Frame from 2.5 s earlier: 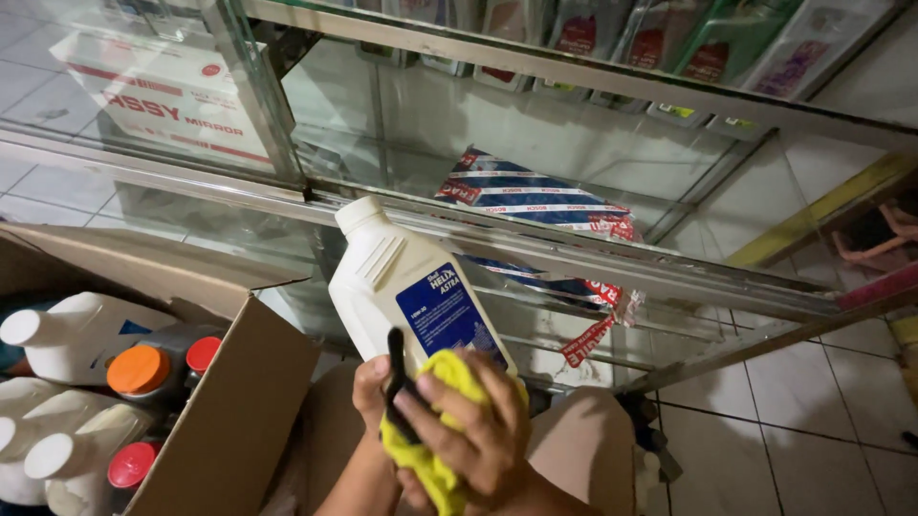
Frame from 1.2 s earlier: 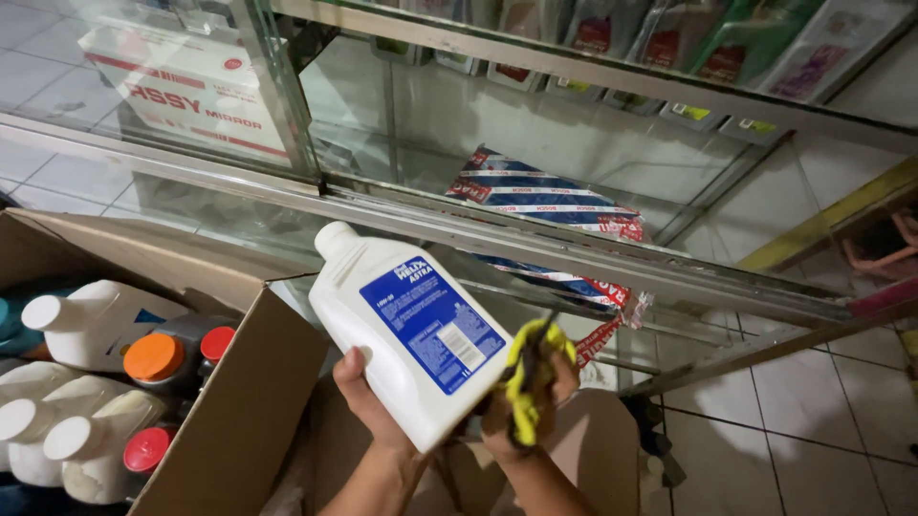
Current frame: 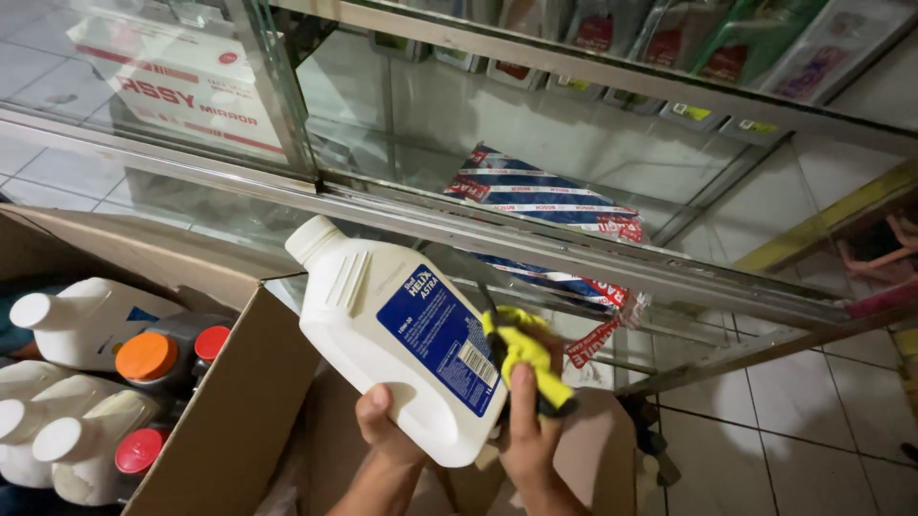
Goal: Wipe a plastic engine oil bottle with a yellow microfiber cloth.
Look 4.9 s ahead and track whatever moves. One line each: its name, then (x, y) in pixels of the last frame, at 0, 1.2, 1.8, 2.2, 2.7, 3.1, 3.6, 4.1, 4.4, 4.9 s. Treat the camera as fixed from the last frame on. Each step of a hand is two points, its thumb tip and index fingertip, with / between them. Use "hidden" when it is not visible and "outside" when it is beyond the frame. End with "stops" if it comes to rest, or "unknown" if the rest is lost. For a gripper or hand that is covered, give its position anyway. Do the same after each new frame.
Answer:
white Shell Helix oil bottle: (404, 344) (460, 360) (467, 358) (455, 308) (491, 333) (453, 338) (491, 341) (485, 338) (483, 390) (417, 315)
yellow microfiber cloth: (525, 361) (530, 326) (539, 344) (508, 415) (574, 416) (602, 406) (496, 403) (473, 408) (522, 314) (458, 397)
left hand: (392, 398)/(409, 330) (447, 397)/(464, 342) (464, 401)/(476, 335) (488, 373)/(417, 275) (446, 384)/(457, 315) (412, 397)/(453, 329) (432, 360)/(479, 350) (437, 362)/(479, 359) (454, 368)/(489, 361) (364, 352)/(401, 315)
right hand: (516, 368)/(506, 339) (509, 333)/(524, 288) (520, 354)/(520, 309) (442, 455)/(503, 358) (556, 420)/(544, 356) (542, 398)/(558, 357) (478, 430)/(463, 378) (437, 439)/(422, 391) (484, 353)/(468, 314) (440, 430)/(420, 385)

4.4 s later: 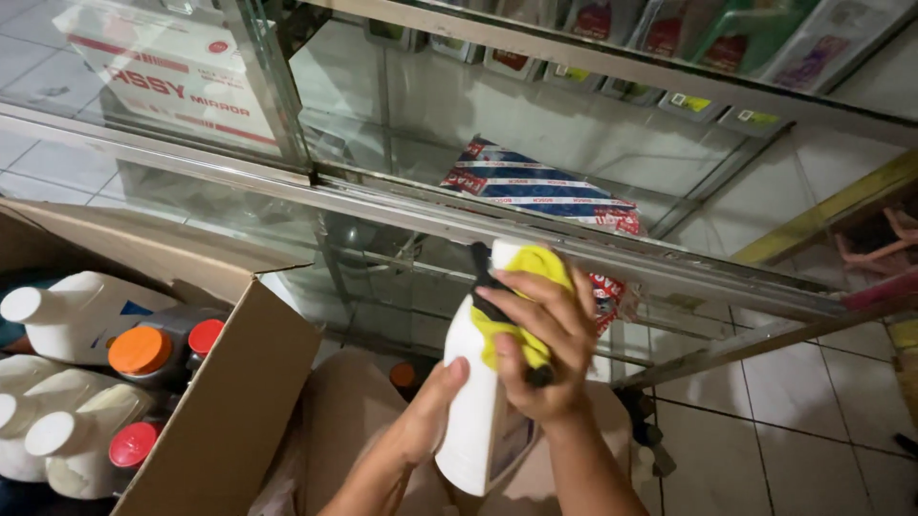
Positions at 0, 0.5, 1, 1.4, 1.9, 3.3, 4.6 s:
white Shell Helix oil bottle: (482, 384) (416, 309) (418, 339) (450, 323) (433, 321) (497, 362) (487, 345)
yellow microfiber cloth: (522, 308) (458, 392) (515, 387) (548, 418) (519, 429) (582, 339) (561, 322)
left hand: (453, 362)/(488, 355) (362, 347)/(399, 309) (335, 349)/(386, 311) (365, 328)/(405, 302) (398, 327)/(423, 321) (498, 391)/(478, 325) (509, 392)/(463, 317)
right hand: (484, 347)/(467, 308) (440, 425)/(419, 380) (516, 358)/(489, 351) (524, 416)/(528, 369) (467, 465)/(502, 378) (549, 330)/(560, 291) (519, 359)/(523, 300)

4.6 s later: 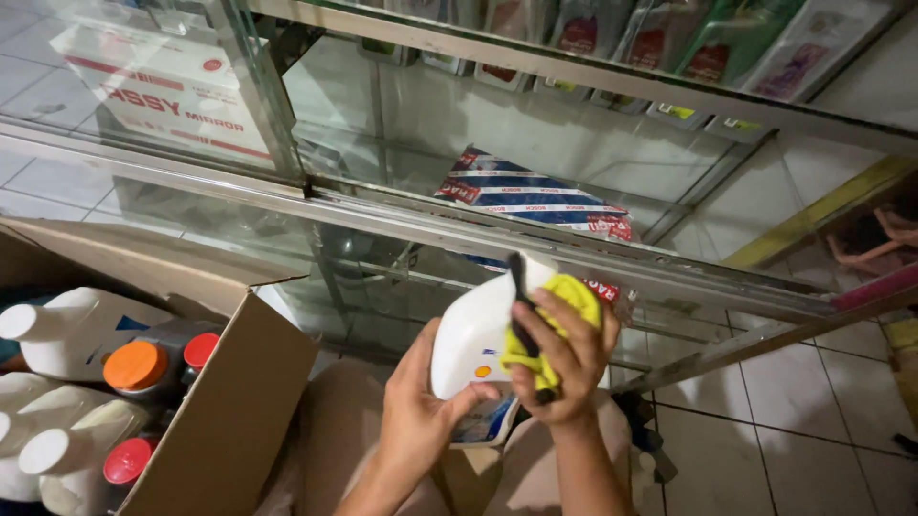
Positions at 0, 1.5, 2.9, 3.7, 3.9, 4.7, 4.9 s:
white Shell Helix oil bottle: (480, 351) (458, 305) (413, 359) (406, 353) (416, 346) (386, 342) (409, 339)
yellow microfiber cloth: (552, 327) (530, 412) (526, 381) (503, 370) (466, 400) (500, 356) (470, 395)
left hand: (503, 397)/(457, 323) (462, 372)/(422, 291) (338, 363)/(389, 322) (339, 352)/(387, 315) (351, 348)/(405, 318) (331, 355)/(370, 311) (345, 352)/(389, 316)
right hand: (512, 364)/(515, 306) (481, 403)/(529, 355) (502, 433)/(504, 368) (461, 389)/(473, 364) (425, 431)/(428, 394) (467, 371)/(475, 355) (441, 418)/(448, 388)

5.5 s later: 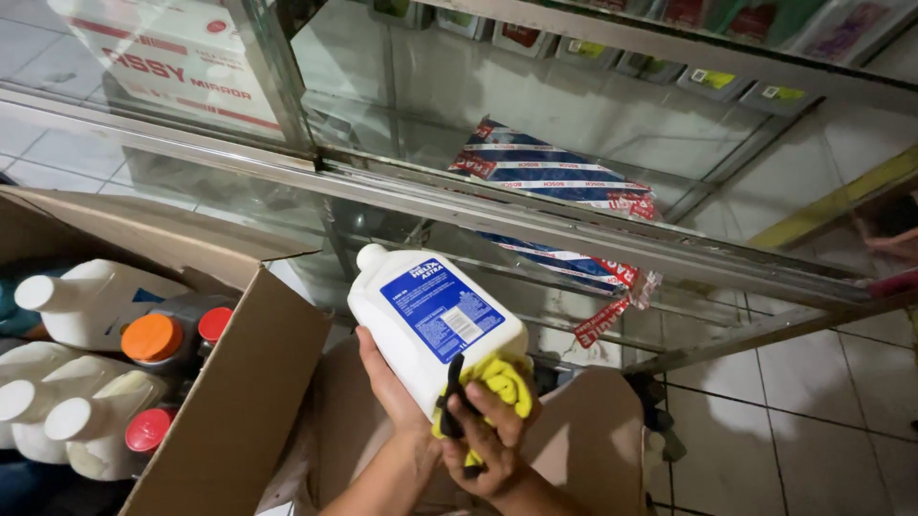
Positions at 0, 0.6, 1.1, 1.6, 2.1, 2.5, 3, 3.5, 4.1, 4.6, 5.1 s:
white Shell Helix oil bottle: (435, 322) (465, 325) (459, 321) (478, 365) (463, 318) (467, 365) (486, 400) (493, 338) (421, 289) (425, 310) (441, 314)
yellow microfiber cloth: (485, 401) (572, 381) (491, 441) (514, 296) (464, 384) (536, 277) (588, 333) (579, 313) (469, 361) (498, 301) (456, 420)
left hand: (361, 336)/(409, 302) (394, 334)/(441, 301) (417, 310)/(457, 303) (442, 329)/(484, 336) (426, 330)/(469, 340) (411, 345)/(449, 349) (434, 326)/(472, 329) (467, 368)/(476, 317) (390, 319)/(413, 305) (381, 317)/(418, 292) (387, 319)/(426, 302)
right hand: (458, 424)/(466, 385) (569, 367)/(567, 322) (443, 475)/(461, 422) (494, 320)/(472, 298) (432, 418)/(420, 374) (529, 276)/(531, 245) (539, 340)/(508, 282) (536, 328)/(543, 278) (424, 406)/(436, 335) (470, 322)/(474, 278) (430, 477)/(417, 415)

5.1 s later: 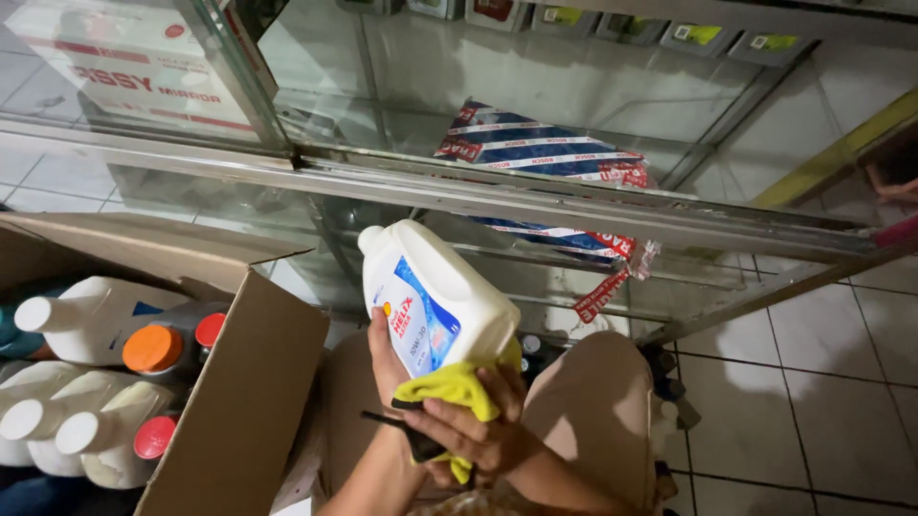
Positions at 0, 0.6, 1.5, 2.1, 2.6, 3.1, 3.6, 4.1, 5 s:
white Shell Helix oil bottle: (433, 304) (440, 318) (448, 319) (461, 325) (449, 319) (488, 356) (482, 365) (478, 332) (523, 200)
yellow microfiber cloth: (452, 409) (571, 369) (515, 362) (494, 330) (518, 338) (548, 282) (503, 282) (549, 302) (588, 311)
left hand: (379, 313)/(418, 293) (380, 322)/(421, 301) (415, 321)/(434, 310) (444, 333)/(453, 309) (420, 329)/(429, 303) (459, 345)/(476, 336) (471, 364)/(469, 335) (445, 336)/(456, 306) (496, 327)/(419, 247)
right hand: (430, 467)/(413, 406) (601, 365)/(580, 336) (508, 354)/(502, 355) (469, 358)/(467, 314) (511, 334)/(503, 313) (535, 294)/(528, 284) (472, 319)/(466, 295) (549, 311)/(533, 274) (528, 319)/(554, 289)

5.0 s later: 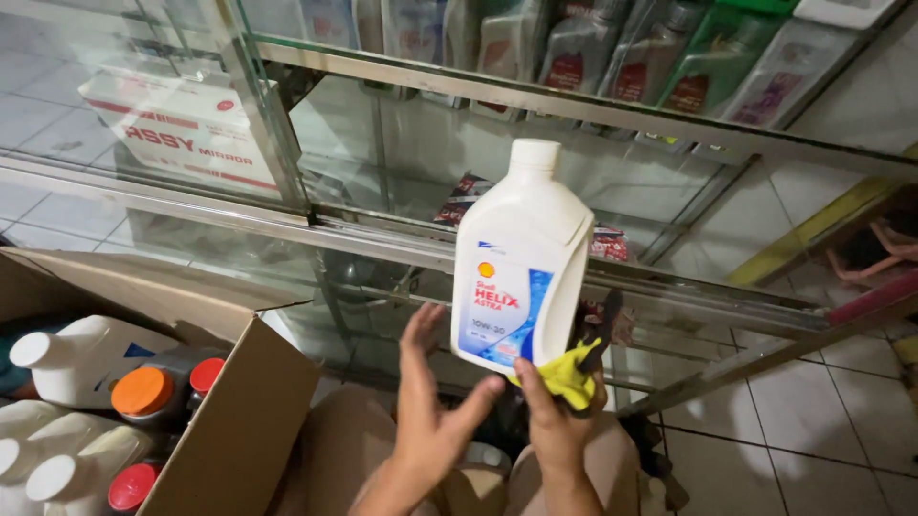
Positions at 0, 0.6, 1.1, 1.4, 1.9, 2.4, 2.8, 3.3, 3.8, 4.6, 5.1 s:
white Shell Helix oil bottle: (519, 265) (469, 328) (464, 350) (476, 370) (477, 376) (458, 375) (462, 367) (449, 366) (460, 361) (466, 371) (471, 385)
yellow microfiber cloth: (577, 370) (501, 387) (506, 383) (536, 349) (552, 336) (529, 331) (477, 356) (503, 380) (494, 392) (505, 389) (533, 352)
left hand: (493, 379)/(426, 301) (438, 396)/(461, 386) (433, 409)/(454, 372) (439, 418)/(465, 391) (436, 435)/(465, 380) (420, 421)/(451, 381) (442, 423)/(464, 388) (424, 422)/(442, 363) (419, 427)/(455, 393) (421, 447)/(459, 403) (441, 468)/(474, 400)
right hand: (521, 375)/(545, 348) (484, 434)/(470, 369) (480, 402)/(496, 344) (506, 364)/(520, 316) (520, 355)/(523, 323) (490, 360)/(494, 334) (451, 386)/(444, 357) (484, 387)/(499, 328) (455, 431)/(461, 383) (468, 434)/(470, 389) (501, 384)/(497, 357)

